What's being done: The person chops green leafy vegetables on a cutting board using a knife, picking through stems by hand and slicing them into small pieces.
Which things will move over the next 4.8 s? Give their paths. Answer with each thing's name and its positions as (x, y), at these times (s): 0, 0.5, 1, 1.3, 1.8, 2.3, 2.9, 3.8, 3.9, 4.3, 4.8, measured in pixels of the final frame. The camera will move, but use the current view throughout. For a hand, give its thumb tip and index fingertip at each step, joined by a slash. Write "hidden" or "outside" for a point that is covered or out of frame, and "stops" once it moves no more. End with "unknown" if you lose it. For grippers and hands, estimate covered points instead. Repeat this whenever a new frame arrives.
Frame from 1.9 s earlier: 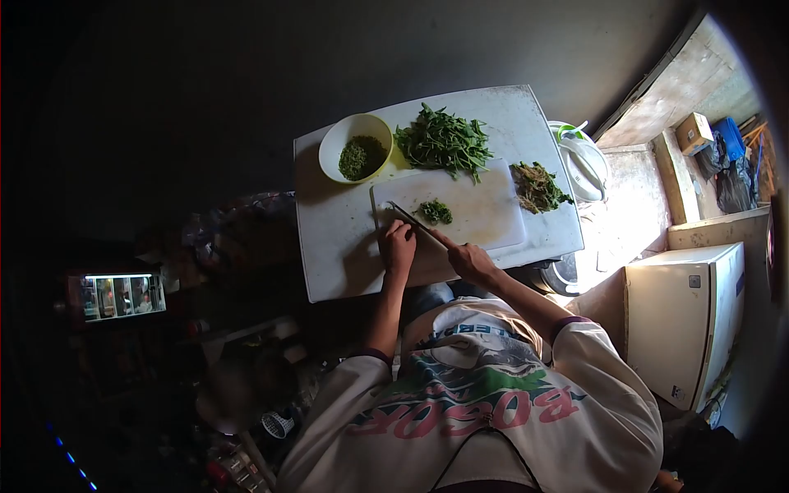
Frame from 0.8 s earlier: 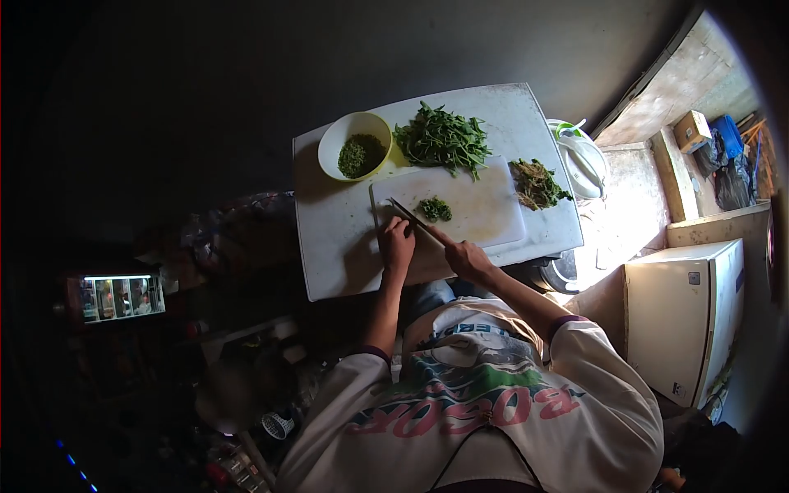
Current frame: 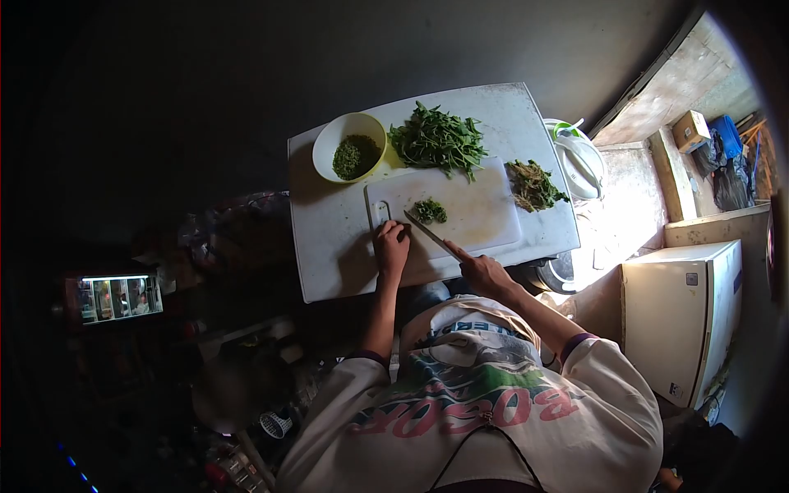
kitchen knife: (434, 237) (418, 228) (449, 231) (468, 217) (434, 216) (409, 229) (458, 213) (490, 209) (497, 205) (499, 200) (499, 195)
small heap of chopped greens: (429, 212) (429, 212) (429, 212) (425, 210) (430, 211) (429, 210) (460, 210) stops
left hand: (406, 232)/(402, 226) (407, 236)/(404, 231) (411, 232)/(408, 229) (416, 230)/(412, 228) (409, 223)/(404, 218) (403, 212)/(395, 204) (459, 202)/(452, 192) (425, 206)/(420, 208) (419, 206)/(415, 208) (422, 205)/(420, 205) (439, 190)/(436, 189)
right hand: (467, 271)/(449, 239) (447, 257)/(431, 229) (479, 261)/(464, 236) (487, 252)/(481, 222) (456, 254)/(447, 223) (426, 268)/(420, 236) (466, 264)/(468, 228) (494, 233)/(503, 222) (501, 227)/(509, 217) (506, 224)/(509, 215) (498, 186)/(495, 177)

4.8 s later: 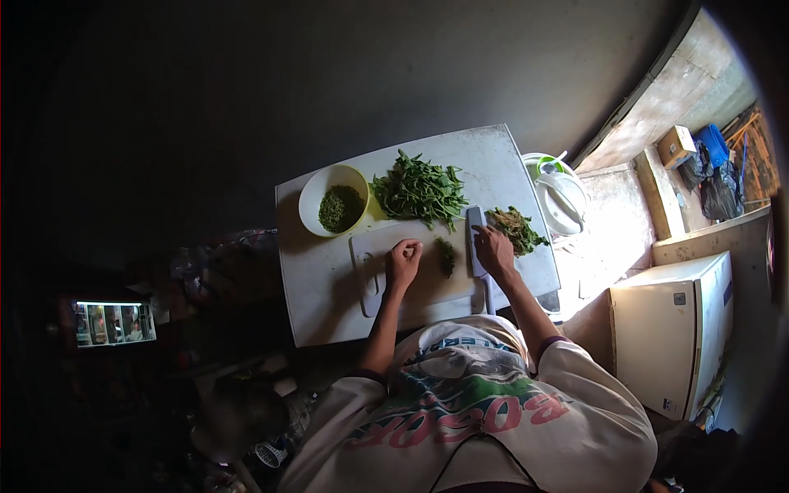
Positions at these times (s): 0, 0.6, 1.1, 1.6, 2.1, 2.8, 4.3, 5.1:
sprig of leafy green stems: hidden (439, 206) (438, 200) (428, 177) (416, 165) (409, 168) (374, 269) (396, 272)
left hand: (420, 244)/(417, 242) (426, 224)/(426, 216) (427, 207)/(422, 214) (420, 200)/(417, 206) (417, 197)/(410, 207) (382, 203)/(382, 209) (371, 260)/(378, 259) (403, 261)/(404, 261)
right hand: (477, 238)/(474, 228) (440, 211)/(441, 207) (447, 203)/(446, 206) (452, 170)/(446, 165) (448, 146)/(443, 141) (454, 139)/(451, 131) (404, 243)/(393, 242) (423, 234)/(423, 234)

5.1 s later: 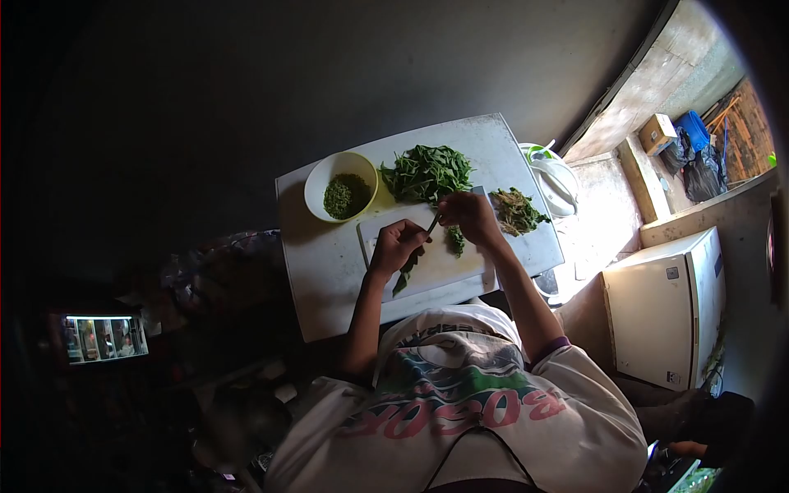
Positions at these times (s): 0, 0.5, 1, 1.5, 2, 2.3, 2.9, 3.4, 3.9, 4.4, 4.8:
kitchen knife: (487, 229) (487, 229) (487, 229) (487, 229) (487, 229) (489, 228) (503, 221) (459, 255) (458, 260) stops
sprig of leafy green stems: (417, 246) (416, 235) (404, 240) (395, 248) (398, 259) (406, 263) (423, 269) (389, 277) stops
left hand: (424, 235)/(424, 236) (438, 213)/(437, 216) (438, 215)/(435, 215) (436, 215)/(433, 215) (448, 229)/(444, 229) (457, 242)/(453, 240) (447, 226)/(445, 222) (418, 245)/(418, 240) (421, 248)/(420, 240) stops
right hand: (441, 207)/(440, 209) (453, 193)/(450, 195) (450, 211)/(459, 204) (463, 189)/(469, 180) (487, 217)/(494, 209) (488, 255)/(500, 242) (499, 257)/(502, 252) (475, 285)/(472, 267) (477, 293)/(467, 266) stops

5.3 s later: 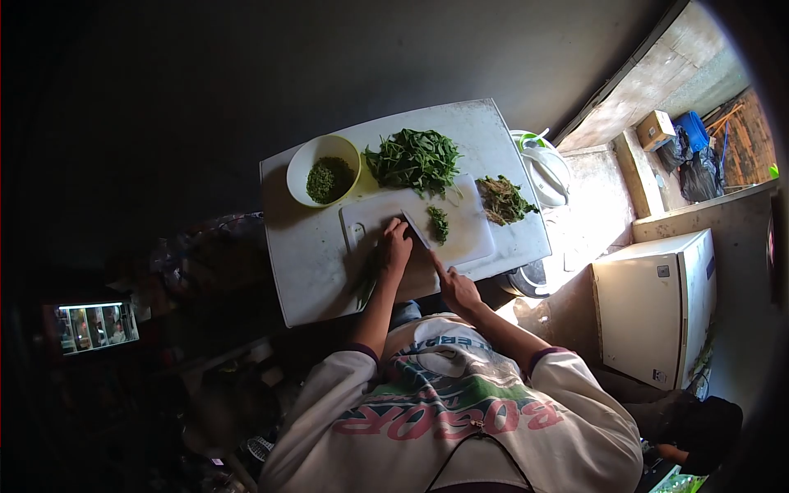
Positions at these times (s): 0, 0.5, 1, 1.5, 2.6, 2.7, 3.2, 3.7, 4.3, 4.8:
kitchen knife: (424, 243) (436, 250) (429, 248) (431, 242) (427, 255) (426, 252) (431, 246) (437, 251) (424, 238) (443, 247)
right hand: (445, 282)/(435, 251) (458, 287)/(448, 256) (453, 282)/(440, 253) (452, 276)/(440, 246) (446, 293)/(439, 260) (445, 291)/(439, 259) (452, 283)/(441, 252) (460, 291)/(446, 256) (442, 271)/(432, 241) (461, 289)/(452, 254)

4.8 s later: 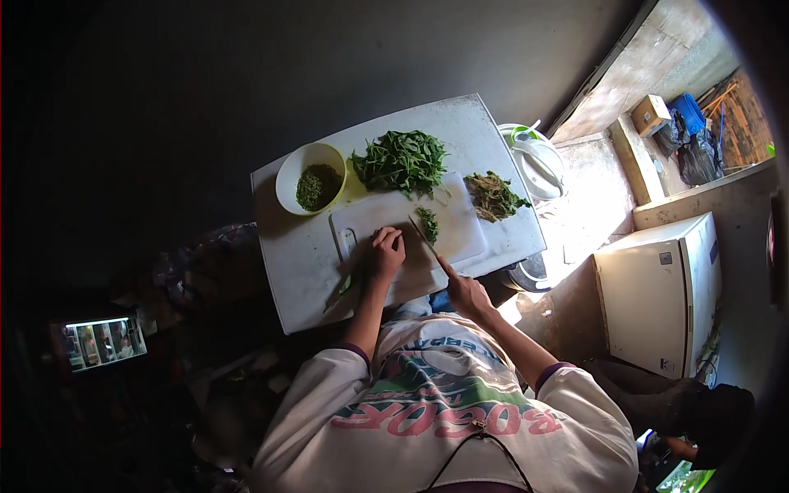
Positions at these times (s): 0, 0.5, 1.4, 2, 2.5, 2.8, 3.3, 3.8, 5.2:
kitchen knife: (432, 248) (422, 254) (420, 249) (408, 243) (420, 250) (415, 252) (404, 239) (416, 251) (414, 249)
right hand: (453, 290)/(442, 254) (446, 293)/(432, 259) (439, 291)/(431, 255) (425, 282)/(419, 250) (436, 288)/(428, 255) (436, 293)/(426, 258) (422, 274)/(415, 244) (434, 289)/(427, 257) (434, 289)/(425, 256)

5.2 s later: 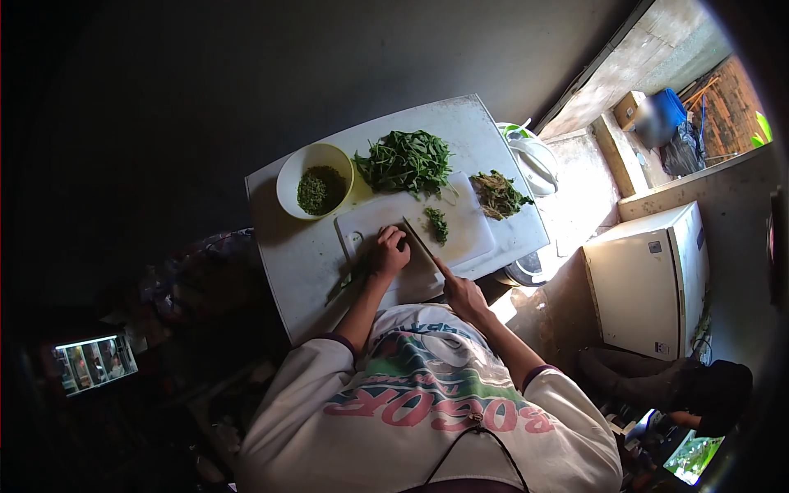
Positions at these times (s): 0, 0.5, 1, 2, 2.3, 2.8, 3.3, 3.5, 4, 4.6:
kitchen knife: (428, 250) (430, 255) (412, 237) (424, 253) (414, 239) (434, 250) (420, 253) (414, 242) (432, 253) (415, 244)
right hand: (449, 289)/(439, 256) (454, 294)/(441, 259) (432, 271)/(421, 241) (443, 292)/(436, 258) (432, 275)/(423, 243) (451, 290)/(444, 256) (439, 290)/(430, 258) (430, 276)/(424, 244) (450, 292)/(444, 259) (432, 281)/(426, 249)

